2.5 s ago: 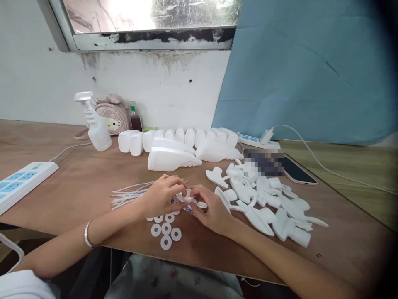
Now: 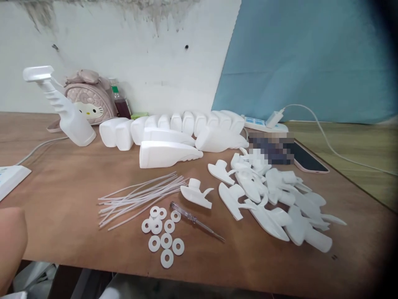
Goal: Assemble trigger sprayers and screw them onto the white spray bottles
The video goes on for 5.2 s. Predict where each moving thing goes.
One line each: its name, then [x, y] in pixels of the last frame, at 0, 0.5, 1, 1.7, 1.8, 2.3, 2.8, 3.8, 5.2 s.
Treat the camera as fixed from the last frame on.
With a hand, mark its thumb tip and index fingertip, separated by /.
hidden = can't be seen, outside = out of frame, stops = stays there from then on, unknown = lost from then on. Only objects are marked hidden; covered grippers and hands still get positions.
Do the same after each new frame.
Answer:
white trigger sprayer head: [196, 195] [196, 195] [196, 195] [194, 191] [197, 196] [184, 224] [186, 220] [182, 221] [179, 218]
thin white dip tube: hidden hidden hidden hidden [145, 208] [150, 176] [112, 156] [124, 181] [118, 185]

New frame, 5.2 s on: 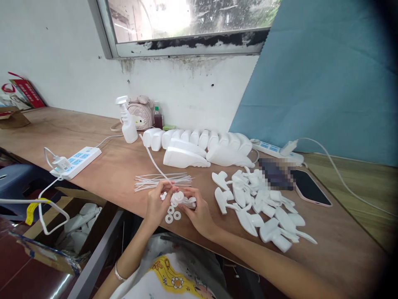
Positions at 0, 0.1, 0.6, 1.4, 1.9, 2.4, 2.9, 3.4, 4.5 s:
white trigger sprayer head: [183, 200] [183, 200] [183, 201] [185, 203] [184, 205] [182, 200] [182, 201] [185, 199] [216, 180]
white plastic bottle: [149, 137] [149, 137] [149, 137] [149, 137] [149, 137] [149, 137] [151, 134] [120, 142] [129, 161]
thin white dip tube: [155, 165] [155, 164] [162, 168] [178, 168] [174, 171] [182, 174] [179, 166] [150, 162] [183, 158]
left hand: [175, 189]/[173, 185] [175, 188]/[174, 185] [177, 190]/[175, 186] [182, 194]/[180, 188] [181, 196]/[180, 197] [160, 164]/[161, 162] [150, 145]/[143, 135] [104, 146]/[101, 148] [107, 163]/[108, 165]
right hand: [182, 203]/[185, 192] [182, 204]/[185, 192] [181, 204]/[184, 194] [180, 206]/[180, 196] [179, 207]/[179, 199] [180, 205]/[183, 197] [183, 206]/[184, 197] [186, 204]/[187, 197] [217, 181]/[215, 176]

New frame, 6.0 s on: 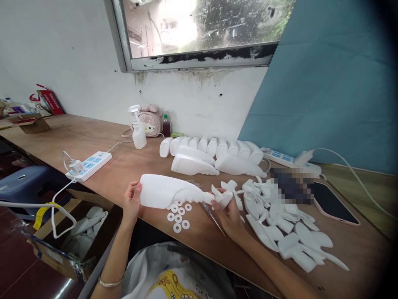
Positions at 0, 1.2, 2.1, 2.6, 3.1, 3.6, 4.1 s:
white trigger sprayer head: [222, 198] [222, 199] [224, 211] [218, 224] [219, 205] [216, 207] [212, 210]
white plastic bottle: [168, 192] [165, 190] [166, 193] [164, 195] [165, 190] [165, 190] [156, 191]
left hand: [140, 185]/[141, 185] [131, 186]/[136, 190] [131, 184]/[130, 191] [142, 186]/[134, 182] [141, 192]/[130, 179] [153, 192]/[138, 173] [197, 199]/[205, 195]
right hand: [214, 200]/[216, 191] [210, 202]/[210, 194] [208, 209]/[208, 201] [205, 223]/[205, 210] [206, 207]/[205, 201] [206, 204]/[203, 204] [206, 209]/[202, 207]

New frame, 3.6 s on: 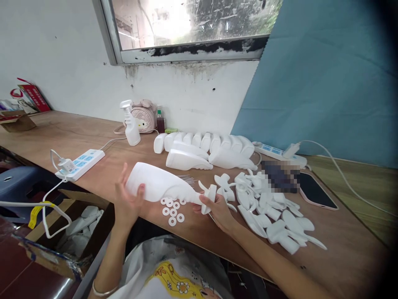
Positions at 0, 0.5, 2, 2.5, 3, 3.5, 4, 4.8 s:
white trigger sprayer head: [208, 198] [204, 201] [132, 108] stops
white trigger sprayer head: hidden hidden [225, 195] hidden hidden hidden [196, 195] [196, 205]
white plastic bottle: [158, 184] [149, 185] [136, 133] stops
white ring washer: hidden hidden hidden hidden hidden hidden [166, 195] [189, 201]
left hand: [148, 187]/[132, 169] [191, 193]/[199, 188] [141, 148]/[136, 148] [139, 156]/[134, 153] [131, 181]/[129, 173] [160, 202]/[165, 194] [161, 196]/[161, 196] [189, 198]/[188, 199]
right hand: [200, 196]/[198, 197] [200, 202]/[196, 200] [202, 198]/[203, 202] [215, 190]/[216, 183] [218, 192]/[218, 187] [217, 193]/[217, 190] [206, 198]/[195, 193] [196, 208]/[194, 200]

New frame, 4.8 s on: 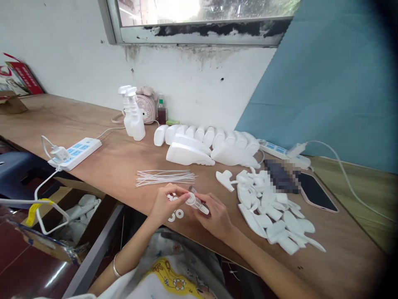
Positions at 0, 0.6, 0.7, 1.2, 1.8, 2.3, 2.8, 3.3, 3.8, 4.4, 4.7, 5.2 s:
white trigger sprayer head: [197, 203] [192, 210] [191, 210] [188, 212] [188, 212] [190, 212] [197, 196] [193, 201] [192, 200] [191, 201] stops
thin white dip tube: hidden hidden hidden hidden hidden hidden hidden hidden hidden [153, 166] [160, 166] [170, 163]
white ring washer: [190, 198] [189, 203] [189, 204] [188, 208] [188, 207] [188, 209] hidden hidden hidden hidden hidden hidden
left hand: [190, 195]/[189, 196] [190, 215]/[189, 208] [189, 215]/[188, 208] [189, 220]/[190, 212] [189, 217]/[189, 214] [190, 217]/[189, 209] [163, 191]/[165, 187] [150, 185]/[150, 185] [148, 183]/[149, 183] [183, 191]/[176, 190] [188, 192]/[182, 191] [191, 192]/[187, 191]
right hand: [197, 205]/[194, 197] [192, 215]/[190, 207] [191, 216]/[189, 210] [189, 222]/[188, 214] [190, 220]/[187, 214] [191, 220]/[192, 205] [197, 198]/[200, 189] [193, 202]/[196, 193] [192, 203]/[194, 194] [188, 208]/[191, 195] stops

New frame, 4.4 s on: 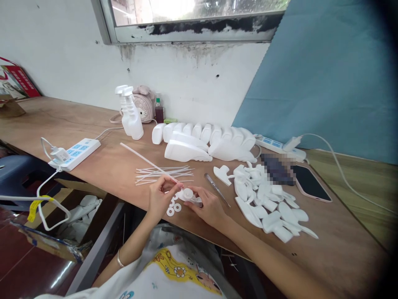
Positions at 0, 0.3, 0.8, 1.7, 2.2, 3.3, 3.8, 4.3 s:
white trigger sprayer head: [189, 196] [190, 197] [191, 198] [193, 199] [191, 199] [195, 191] [205, 185] [206, 185]
white plastic bottle: [158, 134] [158, 134] [158, 134] [158, 134] [158, 134] [153, 132] [138, 137] [120, 143]
thin white dip tube: [151, 164] [158, 163] [167, 159] [198, 175] [177, 175] [175, 155] stops
left hand: [181, 186]/[174, 185] [186, 187]/[180, 186] [189, 187]/[185, 186] [193, 190]/[190, 189] [190, 190]/[188, 190] [154, 139]/[146, 134] unknown
right hand: [186, 203]/[189, 190] [186, 202]/[188, 190] [186, 202]/[189, 190] [187, 202]/[189, 192] [187, 201]/[187, 192] [195, 192]/[200, 190] [203, 184]/[207, 182] [204, 185]/[207, 181]

